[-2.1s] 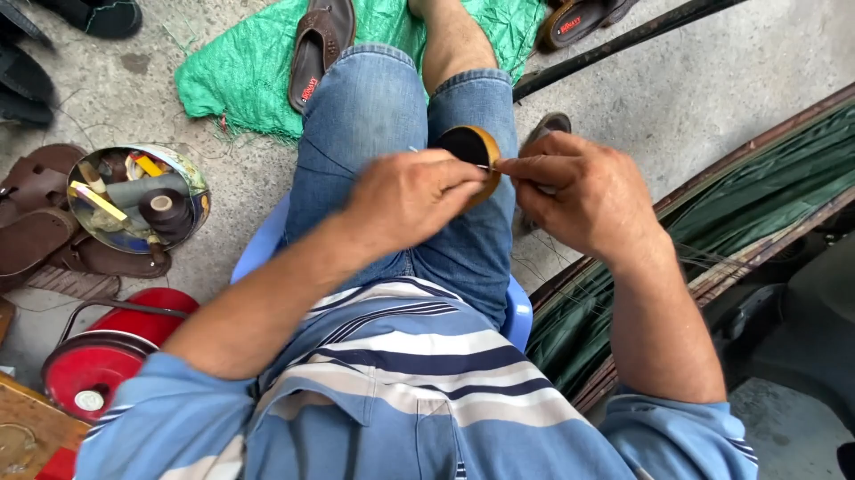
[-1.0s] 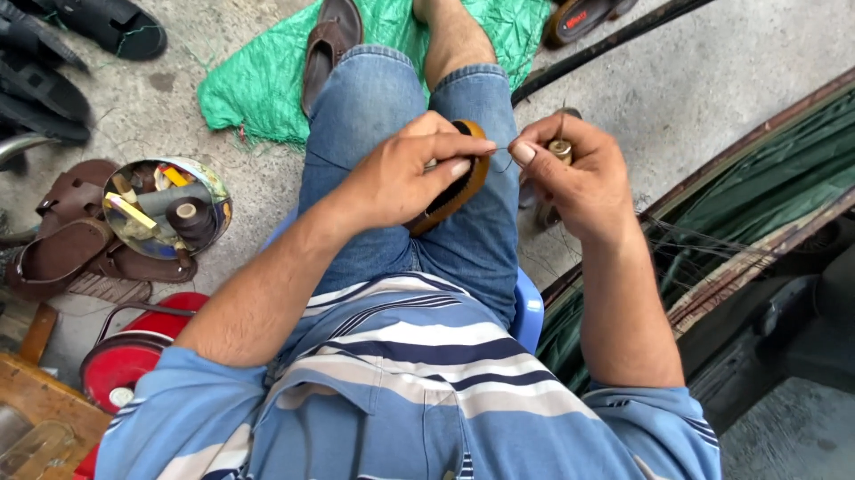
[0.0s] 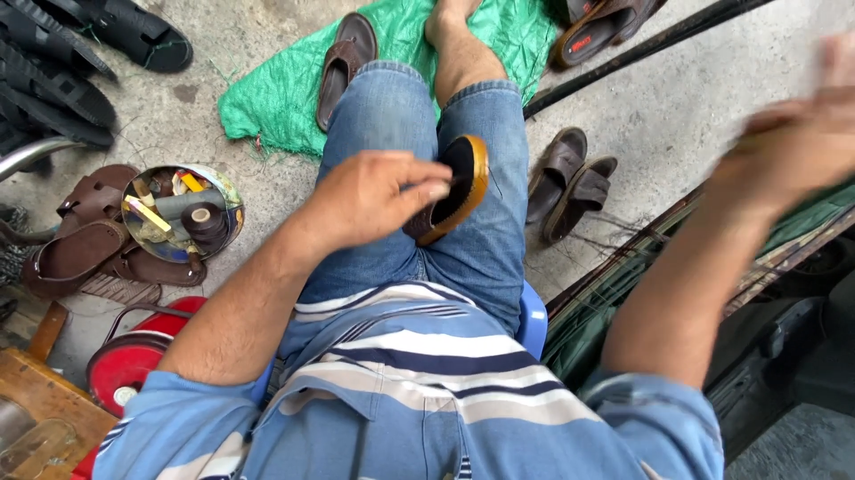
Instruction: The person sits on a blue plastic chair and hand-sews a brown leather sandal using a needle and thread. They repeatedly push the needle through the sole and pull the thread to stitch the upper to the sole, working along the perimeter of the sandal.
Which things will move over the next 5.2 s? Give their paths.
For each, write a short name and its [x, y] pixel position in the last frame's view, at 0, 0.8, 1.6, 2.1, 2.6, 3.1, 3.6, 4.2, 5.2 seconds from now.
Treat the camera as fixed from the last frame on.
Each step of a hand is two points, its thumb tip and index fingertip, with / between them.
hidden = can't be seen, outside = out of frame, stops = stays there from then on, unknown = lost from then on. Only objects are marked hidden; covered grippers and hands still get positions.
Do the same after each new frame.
brown leather sandal with tan sole: [452, 189] [456, 189] [458, 166] [455, 165] [456, 155] [463, 156] [461, 161] [464, 157] [463, 165]
brass-handled stitching awl: [767, 123] [541, 180] [520, 196] [522, 180] [480, 186] [500, 188] [491, 189] [527, 196] [576, 192]
small white bobbin with dark thread: hidden hidden [436, 203] [150, 126] [431, 201] hidden hidden hidden [410, 191]
left hand: [441, 191]/[450, 174] [467, 178]/[474, 161] [468, 202]/[465, 154] [246, 123]/[224, 129] [465, 196]/[464, 186] [489, 193]/[494, 188] [434, 205]/[441, 203] [478, 188]/[503, 174] [452, 190]/[459, 157]
right hand: [850, 97]/[815, 53] [502, 179]/[506, 179] [486, 192]/[495, 193] [546, 213]/[525, 180] [507, 206]/[485, 186] [525, 208]/[503, 186] [510, 206]/[496, 196] [553, 226]/[523, 193] [542, 194]/[549, 191]

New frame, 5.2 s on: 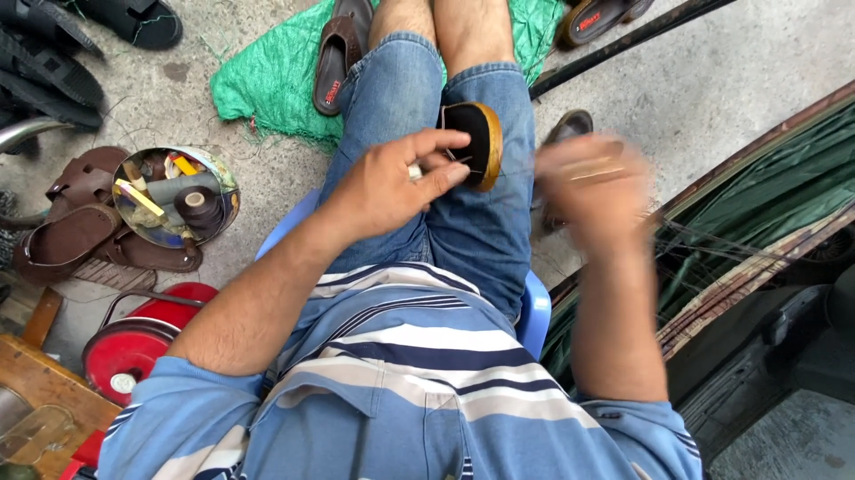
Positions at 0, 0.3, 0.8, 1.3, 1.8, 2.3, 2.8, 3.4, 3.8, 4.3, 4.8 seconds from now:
brown leather sandal with tan sole: [470, 144] [466, 141] [473, 140] [465, 141] [472, 134] [471, 136] [478, 153] [477, 158] [475, 153] [463, 155] [459, 164]
brass-handled stitching awl: [590, 173] [607, 171] [548, 188] [525, 149] [501, 166] [507, 168] [512, 211] [560, 211] [537, 219] [481, 226] [524, 220]
small white bobbin with dark thread: [414, 172] hidden hidden hidden [421, 150] [448, 183] [478, 220] [452, 213] [439, 210] [431, 219] [418, 235]
left hand: [459, 172]/[466, 136] [437, 186]/[448, 176] [477, 179]/[491, 158] [316, 70]/[320, 76] [481, 182]/[479, 176] [497, 183]/[501, 182] [492, 225]/[503, 219] [489, 202]/[515, 187] [468, 221]/[494, 177] [440, 229]/[455, 177] [422, 227]/[430, 226]
right hand: [554, 175]/[562, 172] [603, 171]/[595, 157] [509, 181]/[508, 176] [552, 185]/[529, 151] [535, 182]/[503, 159] [527, 186]/[513, 170] [518, 219]/[508, 204] [568, 250]/[543, 207] [510, 217]/[511, 212] [461, 219]/[457, 208] [502, 215]/[512, 178]

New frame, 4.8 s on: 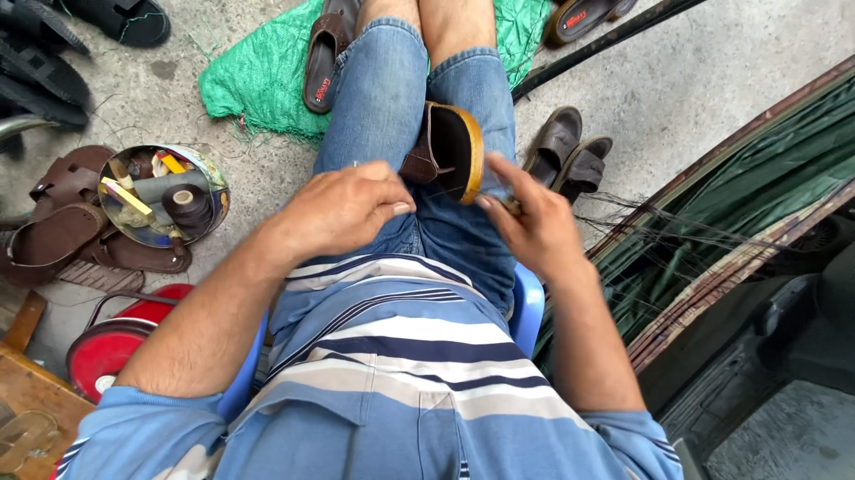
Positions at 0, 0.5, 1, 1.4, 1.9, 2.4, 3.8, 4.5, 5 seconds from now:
brass-handled stitching awl: [512, 205] [536, 192] [528, 203] [522, 169] [477, 183] [489, 180] [543, 218] [576, 186] [515, 211]
small white bobbin with dark thread: [402, 204] [373, 216] [391, 180] [398, 165] [404, 153] hidden hidden [397, 187] [347, 152]
left hand: [410, 211]/[418, 211] [288, 289]/[346, 317] [446, 180]/[464, 168] [360, 120]/[378, 106] [465, 202]/[466, 173] [478, 193]/[482, 189] [461, 190]/[495, 179] [438, 187]/[447, 169] [422, 240]/[439, 251]
right hand: [490, 201]/[499, 163] [498, 195]/[496, 187] [495, 194]/[488, 190] [529, 187]/[511, 160] [503, 197]/[481, 180] [511, 202]/[488, 183] [517, 229]/[526, 190] [553, 173]/[547, 169] [484, 206]/[481, 201]

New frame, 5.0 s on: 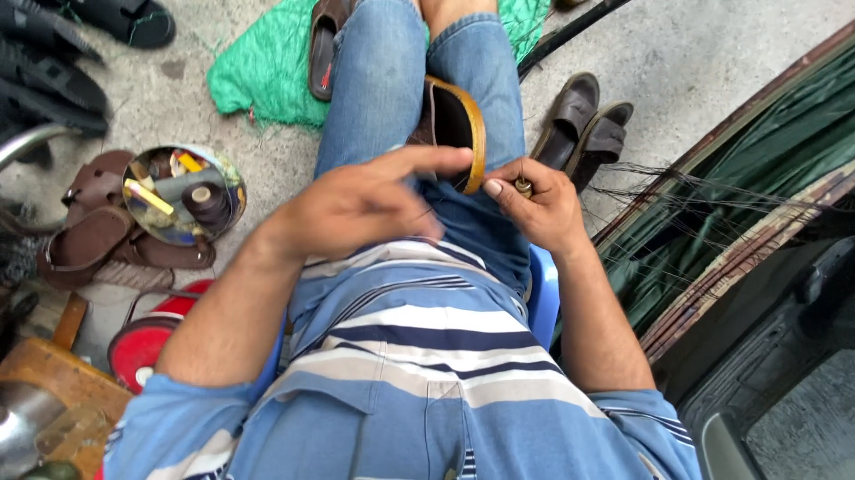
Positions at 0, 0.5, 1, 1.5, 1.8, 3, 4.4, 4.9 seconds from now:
brass-handled stitching awl: [522, 185] [530, 196] [484, 170] [481, 168] [491, 177] [547, 192] [599, 181] [518, 205]
small white bobbin with dark thread: [342, 137] [282, 101] [214, 61] hidden hidden hidden hidden hidden
left hand: [421, 220]/[440, 230] [461, 184]/[471, 149] [303, 99]/[307, 90] [470, 185]/[469, 178] [482, 189]/[486, 183] [463, 178]/[489, 154] [427, 210]/[434, 200] [447, 197]/[459, 180]
right hand: [489, 183]/[487, 177] [493, 193]/[498, 193] [504, 187]/[482, 166] [512, 189]/[487, 171] [517, 188]/[494, 173] [561, 210]/[547, 175] [601, 165]/[630, 136] [484, 199]/[482, 197]

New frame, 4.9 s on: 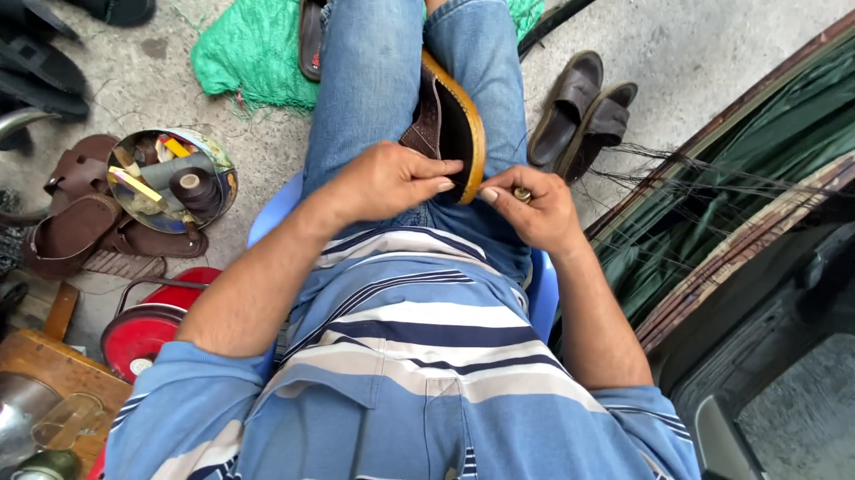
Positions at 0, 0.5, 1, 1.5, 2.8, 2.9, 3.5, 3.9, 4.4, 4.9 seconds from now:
brass-handled stitching awl: [522, 193] [509, 162] [514, 172] [521, 176] [482, 173] [485, 176] [537, 196] [542, 197] [482, 196] [509, 181]
small white bobbin with dark thread: hidden [306, 92] hidden hidden hidden hidden [426, 187] [422, 189] [405, 180] [396, 159]
left hand: [448, 185]/[461, 167] [308, 104]/[313, 94] [466, 194]/[464, 170] [473, 188]/[478, 177] [465, 184]/[495, 138] [466, 183]/[500, 152] [461, 195]/[484, 152] [456, 196]/[475, 138] [441, 182]/[447, 118] [425, 195]/[437, 203]
right hand: [486, 187]/[485, 185] [520, 182]/[502, 149] [505, 185]/[481, 166] [519, 189]/[491, 172] [500, 195]/[486, 177] [508, 202]/[487, 181] [501, 179]/[506, 165] [506, 188]/[510, 170] [458, 186]/[453, 171] [484, 176]/[481, 163]

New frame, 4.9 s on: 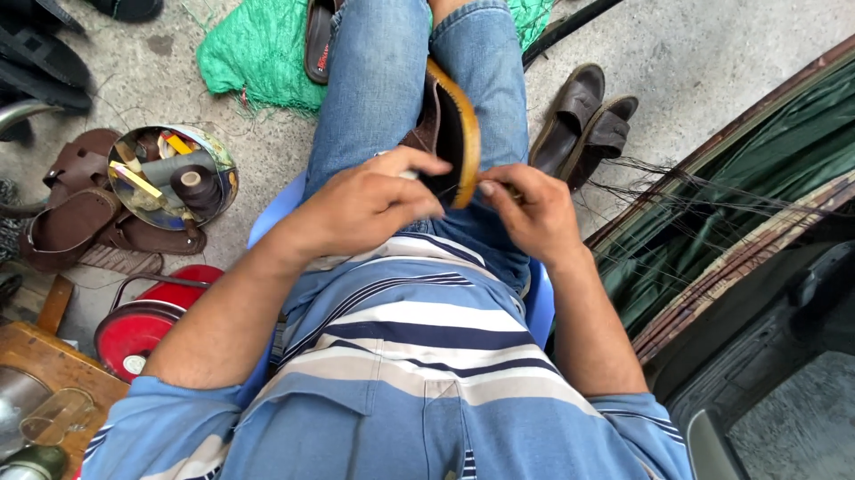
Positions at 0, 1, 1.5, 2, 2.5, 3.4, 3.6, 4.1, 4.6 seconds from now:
brown leather sandal with tan sole: [448, 131] [452, 101] [450, 104] [448, 97] [447, 103] [455, 90] [459, 91] [447, 104] [447, 95]
brass-handled stitching awl: [510, 195] [525, 174] [500, 164] [513, 171] [479, 172] [485, 165] [554, 161] [525, 191] [666, 175]
small white bobbin with dark thread: [401, 171] [436, 188] [156, 84] [424, 194] hidden hidden [447, 175] [415, 196] hidden
left hand: [429, 208]/[440, 215] [470, 197]/[463, 134] [210, 77]/[184, 41] [462, 188]/[463, 172] [469, 182]/[473, 176] [460, 170]/[490, 143] [459, 160]/[492, 140] [443, 198]/[455, 137] [433, 172]/[440, 160]
right hand: [486, 189]/[483, 176] [492, 166]/[489, 172] [535, 187]/[509, 159] [506, 192]/[484, 174] [502, 188]/[481, 169] [502, 189]/[490, 168] [568, 195]/[544, 169] [500, 185]/[493, 187] [711, 125]/[707, 122]

